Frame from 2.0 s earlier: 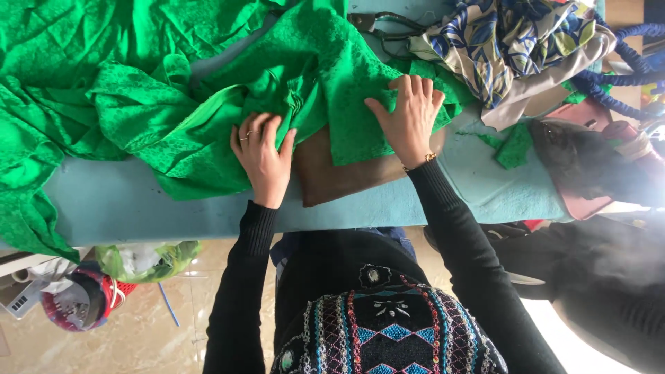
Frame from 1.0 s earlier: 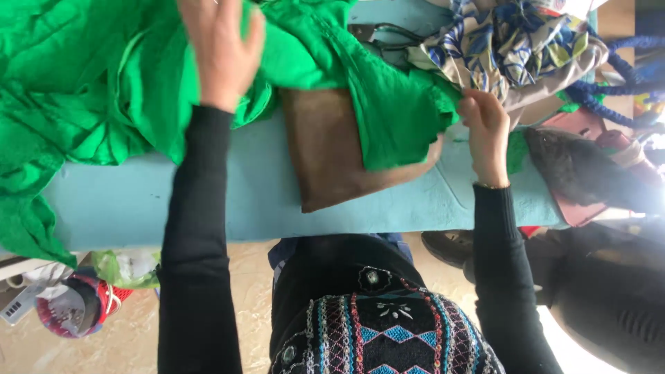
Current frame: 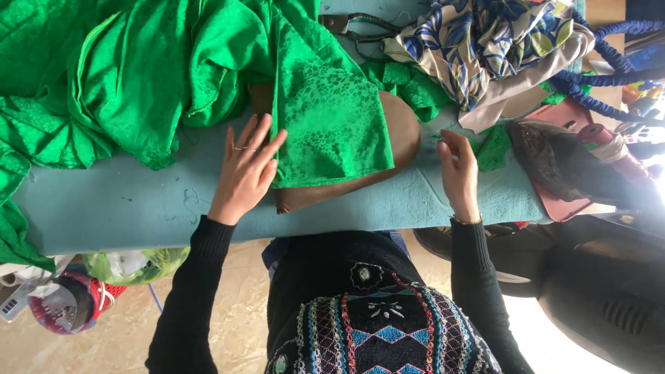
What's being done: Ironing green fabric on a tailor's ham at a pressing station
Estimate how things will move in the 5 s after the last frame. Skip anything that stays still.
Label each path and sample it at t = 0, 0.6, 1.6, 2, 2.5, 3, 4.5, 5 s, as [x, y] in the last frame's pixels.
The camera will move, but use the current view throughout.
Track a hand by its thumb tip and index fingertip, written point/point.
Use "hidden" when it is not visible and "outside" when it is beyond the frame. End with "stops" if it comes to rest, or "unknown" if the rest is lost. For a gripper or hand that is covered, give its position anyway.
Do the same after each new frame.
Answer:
green patterned garment: [197, 73] [180, 83] [200, 69] [187, 65] [175, 63] [162, 71] [194, 80] [182, 74]
steam iron with red handle: [574, 163] [574, 163] [553, 169] [384, 164] [382, 166] [389, 173] [568, 171] [571, 172]
left hand: [277, 158]/[287, 131] [303, 103]/[294, 108] [320, 202]/[325, 163] [315, 208]/[321, 169] [298, 204]/[303, 169] [258, 189]/[261, 167] [311, 182]/[314, 164] [312, 150]/[315, 144]
right hand: [441, 144]/[444, 130] [393, 63]/[398, 55] [561, 154]/[572, 130] [382, 152]/[411, 141] [373, 147]/[409, 136] [384, 162]/[415, 154] [606, 136]/[601, 141] [403, 181]/[416, 123]

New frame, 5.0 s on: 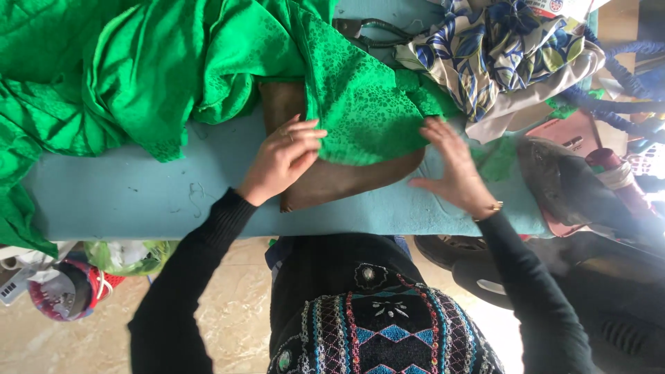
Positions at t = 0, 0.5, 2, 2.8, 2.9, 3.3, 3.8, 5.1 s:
green patterned garment: [197, 68] [195, 55] [194, 82] [198, 89] [194, 88] [187, 95] stops
steam iron with red handle: [580, 189] [580, 189] [580, 189] [580, 189] [572, 180] [413, 146] [341, 119] [338, 116]
left hand: [319, 150]/[323, 144] [291, 97]/[298, 95] [287, 120]/[285, 112] [345, 186]/[334, 144] [331, 177]/[310, 138] [308, 166]/[286, 136] [283, 162]/[265, 140] [270, 175]/[257, 154]
right hand: [408, 185]/[424, 128] [404, 128]/[415, 115] [394, 180]/[399, 174] [584, 180]/[597, 163] [578, 182]/[585, 166] [436, 160]/[441, 126] [344, 134]/[363, 107] [338, 121]/[358, 95]

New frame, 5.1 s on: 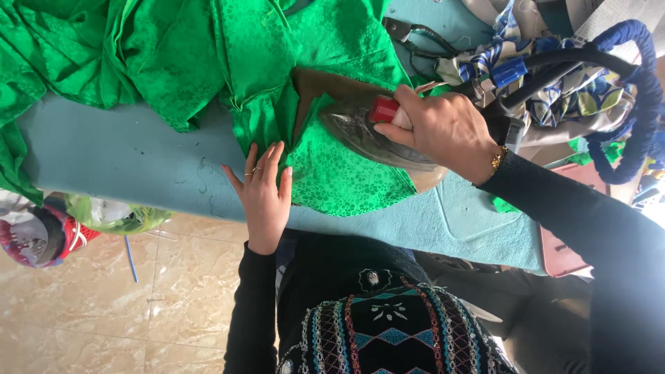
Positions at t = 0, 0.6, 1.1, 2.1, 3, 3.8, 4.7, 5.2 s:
green patterned garment: [218, 64] [222, 66] [234, 68] [149, 58] [70, 51] [148, 35] [143, 49] [131, 47]
brown tailor's ham: [353, 114] [353, 114] [353, 114] [353, 114] [353, 114] [353, 114] [373, 153] [393, 169]
steam iron with red handle: [390, 127] [455, 154] [561, 224] [576, 231] stops
left hand: [291, 167]/[283, 143] [311, 173]/[304, 153] [325, 157]/[307, 127] [270, 149]/[267, 138] outside [281, 169]/[270, 149] [296, 149]/[298, 146] [221, 154]/[247, 165]
right hand: [380, 128]/[406, 106] [452, 153]/[473, 136] [594, 214]/[589, 211] [332, 74]/[333, 53] [315, 19]/outside [408, 197]/[427, 197] [395, 170]/[391, 158] [411, 200]/[411, 205]

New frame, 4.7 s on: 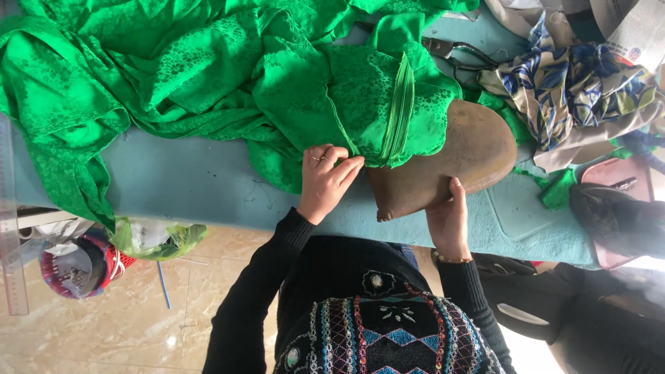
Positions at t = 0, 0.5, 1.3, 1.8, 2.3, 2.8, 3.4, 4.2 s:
green patterned garment: [234, 83] [244, 82] [244, 86] [244, 88] [260, 89] [254, 83] [258, 80] [233, 94]
brown tailor's ham: [439, 161] [443, 177] [451, 187] stops
left hand: [361, 163]/[365, 160] [315, 170]/[333, 179] [347, 167]/[361, 150] [367, 127]/[373, 102] [437, 172]/[436, 157] [373, 90]/[380, 80] [345, 79]/[351, 60] [335, 175]/[311, 147]
right hand: [457, 176]/[447, 166] [462, 205]/[461, 210] [490, 188]/[486, 175] [398, 187]/[426, 161] [464, 149]/[451, 139] [399, 190]/[418, 167] [454, 197]/[417, 189] [372, 114]/[372, 115]

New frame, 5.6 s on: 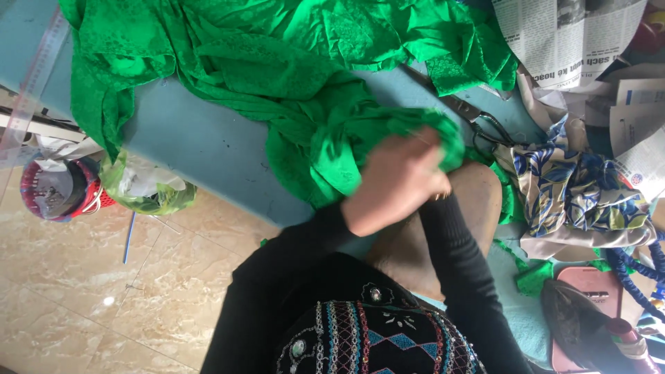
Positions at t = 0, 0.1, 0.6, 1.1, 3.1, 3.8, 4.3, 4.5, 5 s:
green patterned garment: [281, 81] [279, 80] [286, 71] [289, 74] [277, 87] [284, 84] [291, 88] [292, 88] [290, 84]
left hand: [439, 168]/[435, 158] [454, 175]/[459, 168] [471, 218]/[458, 191] [364, 151]/[339, 124] [268, 140]/[299, 117] [421, 192]/[412, 193] [492, 290]/[470, 296] [495, 295]/[456, 275] [346, 135]/[346, 106]
right hand: [399, 167]/[379, 158] [393, 173]/[373, 165] [384, 193]/[370, 186] [386, 217]/[372, 208] [399, 81]/[397, 56] [397, 156]/[392, 156] [420, 167]/[419, 141] [431, 176]/[429, 143] [522, 209]/[501, 173]

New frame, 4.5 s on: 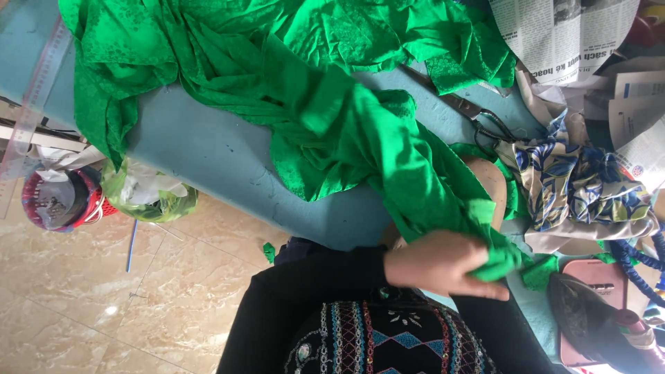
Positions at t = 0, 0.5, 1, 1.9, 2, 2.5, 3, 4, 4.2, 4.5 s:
green patterned garment: [291, 88] [288, 84] [293, 86] [313, 90] [315, 90] [336, 92] [350, 96] [327, 86] stops
left hand: [499, 286]/[460, 269] [345, 133]/[345, 104] [398, 146]/[420, 142] [431, 176]/[442, 155] [436, 178]/[447, 160] [464, 200]/[461, 189] [469, 207]/[474, 202] [445, 214]/[468, 205] [463, 227]/[461, 226] [485, 277]/[469, 274]
right hand: [431, 171]/[428, 139] [522, 201]/[500, 166] [603, 186]/[605, 182] [479, 191]/[479, 196] [484, 186]/[483, 192] [452, 204]/[467, 203] [443, 209]/[436, 209] [428, 210]/[432, 205] [427, 213]/[427, 209] [418, 220]/[422, 212]

